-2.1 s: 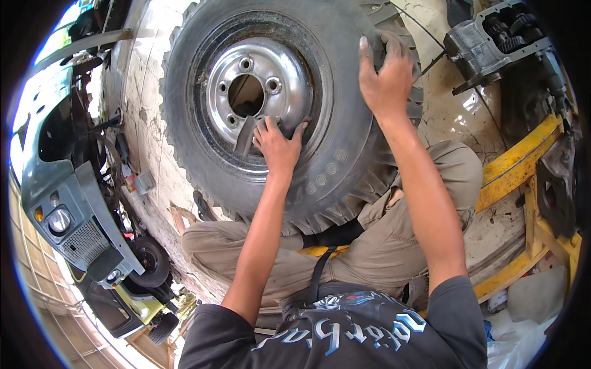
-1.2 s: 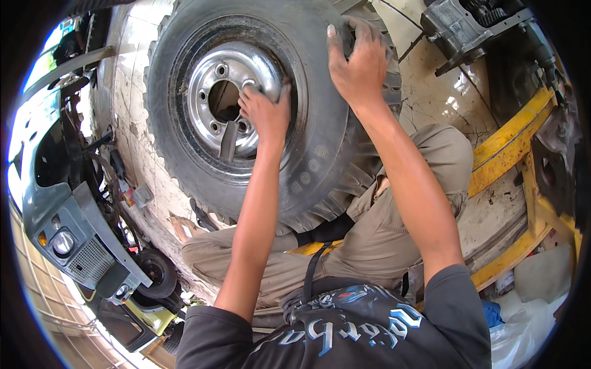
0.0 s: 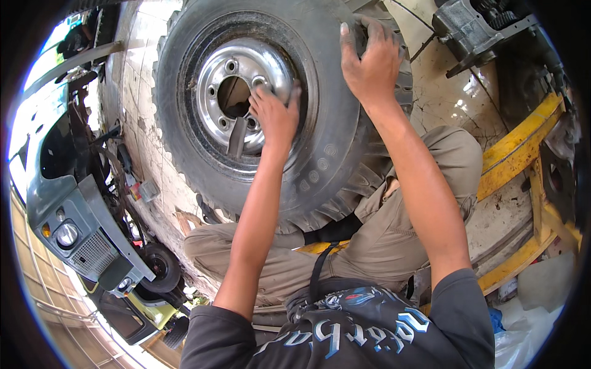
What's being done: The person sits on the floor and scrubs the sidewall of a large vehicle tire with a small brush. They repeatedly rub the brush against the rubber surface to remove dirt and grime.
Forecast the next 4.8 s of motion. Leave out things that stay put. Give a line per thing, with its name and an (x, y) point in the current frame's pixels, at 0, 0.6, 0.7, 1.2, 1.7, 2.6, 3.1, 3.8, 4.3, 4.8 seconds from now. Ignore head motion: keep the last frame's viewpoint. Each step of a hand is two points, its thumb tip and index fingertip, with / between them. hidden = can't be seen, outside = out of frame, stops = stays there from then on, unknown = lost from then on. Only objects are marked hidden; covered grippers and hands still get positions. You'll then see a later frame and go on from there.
small gray sandpaper piece: (296, 85) (296, 109) (293, 125) (294, 123) (295, 121) (296, 78) (295, 77) (295, 120) (297, 114) (295, 119)
left hand: (301, 91)/(264, 86) (298, 113)/(267, 107) (294, 127)/(264, 120) (294, 128)/(264, 121) (294, 125)/(262, 119) (300, 83)/(264, 83) (297, 79)/(261, 82) (297, 120)/(264, 116) (298, 118)/(266, 114) (293, 119)/(260, 117)

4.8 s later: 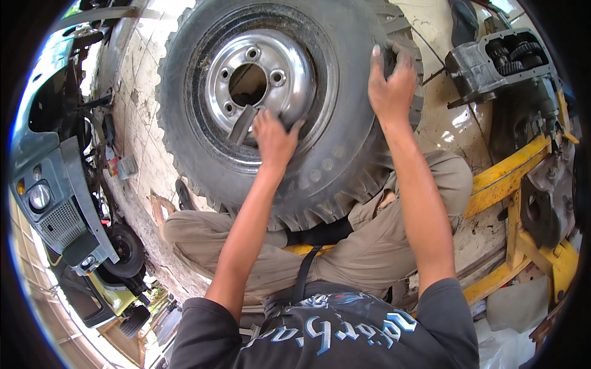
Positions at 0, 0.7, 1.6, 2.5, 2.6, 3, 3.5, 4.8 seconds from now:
small gray sandpaper piece: (302, 120) (311, 93) (315, 83) (310, 89) (311, 73) (314, 82) (312, 72) (309, 104)
left hand: (299, 119)/(268, 111) (310, 99)/(279, 88) (315, 86)/(283, 78) (311, 93)/(276, 85) (311, 77)/(277, 71) (315, 87)/(281, 80) (313, 77)/(275, 73) (308, 106)/(276, 95)

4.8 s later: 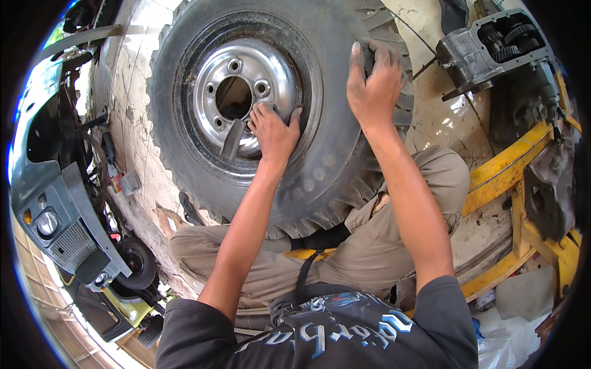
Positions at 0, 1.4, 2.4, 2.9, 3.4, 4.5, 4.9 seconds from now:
folded dark brown sandpaper strip: (368, 60) (382, 51) (336, 89) (280, 124) (315, 87) (301, 100) (304, 90)
small gray sandpaper piece: (298, 108) (307, 104) (291, 89) (270, 108) (210, 115) hidden hidden
left hand: (298, 111)/(264, 103) (312, 111)/(309, 99) (302, 98)/(298, 91) (270, 103)/(274, 97) (213, 106)/(216, 102) (210, 120)/(206, 109) (209, 118)/(207, 104)
right hand: (352, 49)/(367, 42) (361, 41)/(388, 35) (326, 80)/(336, 69) (272, 123)/(283, 112) (305, 93)/(312, 83) (259, 119)/(300, 93) (256, 116)/(300, 84)

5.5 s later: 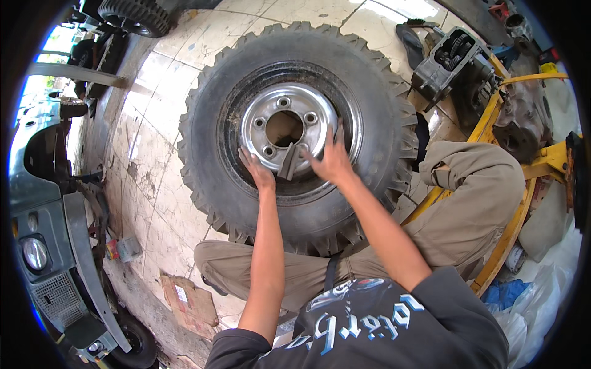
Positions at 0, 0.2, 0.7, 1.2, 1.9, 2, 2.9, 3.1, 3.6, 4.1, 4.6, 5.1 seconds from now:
right hand: (302, 151)/(335, 121) (313, 128)/(338, 103) (310, 142)/(337, 120) (310, 143)/(338, 115) (304, 158)/(335, 129) (304, 146)/(334, 116) (312, 126)/(340, 99) (318, 130)/(345, 111) (321, 118)/(341, 108) (318, 120)/(339, 112) (304, 150)/(334, 117) (303, 150)/(334, 114)

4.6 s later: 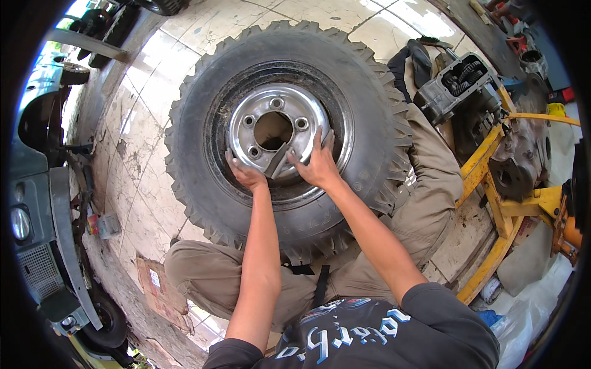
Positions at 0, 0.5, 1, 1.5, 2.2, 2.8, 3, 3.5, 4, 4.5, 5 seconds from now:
folded dark brown sandpaper strip: (328, 140) (330, 131) (327, 140) (324, 150) hidden hidden hidden hidden (381, 148) (396, 137) (389, 151)
left hand: (232, 159)/(229, 150) (234, 156)/(231, 147) (233, 158)/(230, 150) (232, 157)/(228, 149) (231, 160)/(228, 152) (231, 152)/(228, 141) (217, 152)/(216, 142) (266, 134)/(267, 126) (321, 147)/(324, 121) (315, 154)/(299, 126) (321, 129)/(308, 106)
right hand: (288, 156)/(324, 125) (287, 156)/(324, 123) (288, 156)/(324, 116) (282, 175)/(318, 136) (285, 165)/(322, 128) (288, 142)/(324, 116) (284, 169)/(303, 147) (318, 148)/(321, 139) (394, 139)/(396, 129) (402, 124)/(398, 117) (392, 132)/(386, 131)

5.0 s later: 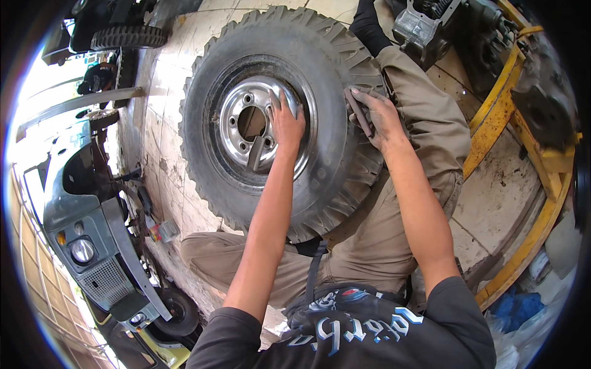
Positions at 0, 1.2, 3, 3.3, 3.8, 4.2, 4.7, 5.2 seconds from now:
folded dark brown sandpaper strip: (358, 113) (327, 106) (340, 103) (341, 105) (351, 103) stops
small gray sandpaper piece: hidden (287, 141) (299, 133) (297, 137) (299, 132) (297, 143) (301, 119) (298, 109)
left hand: (301, 107)/(281, 89) (297, 139)/(290, 125) (298, 136)/(290, 131) (297, 134)/(288, 130) (300, 132)/(274, 121) (299, 142)/(277, 132) (301, 121)/(273, 118) (300, 113)/(272, 110)
right hand: (353, 90)/(350, 92) (315, 107)/(316, 104) (327, 98)/(330, 97) (328, 100)/(331, 99) (334, 99)/(335, 99) (334, 100)/(334, 101) (339, 100)/(338, 102) (339, 97)/(338, 101)

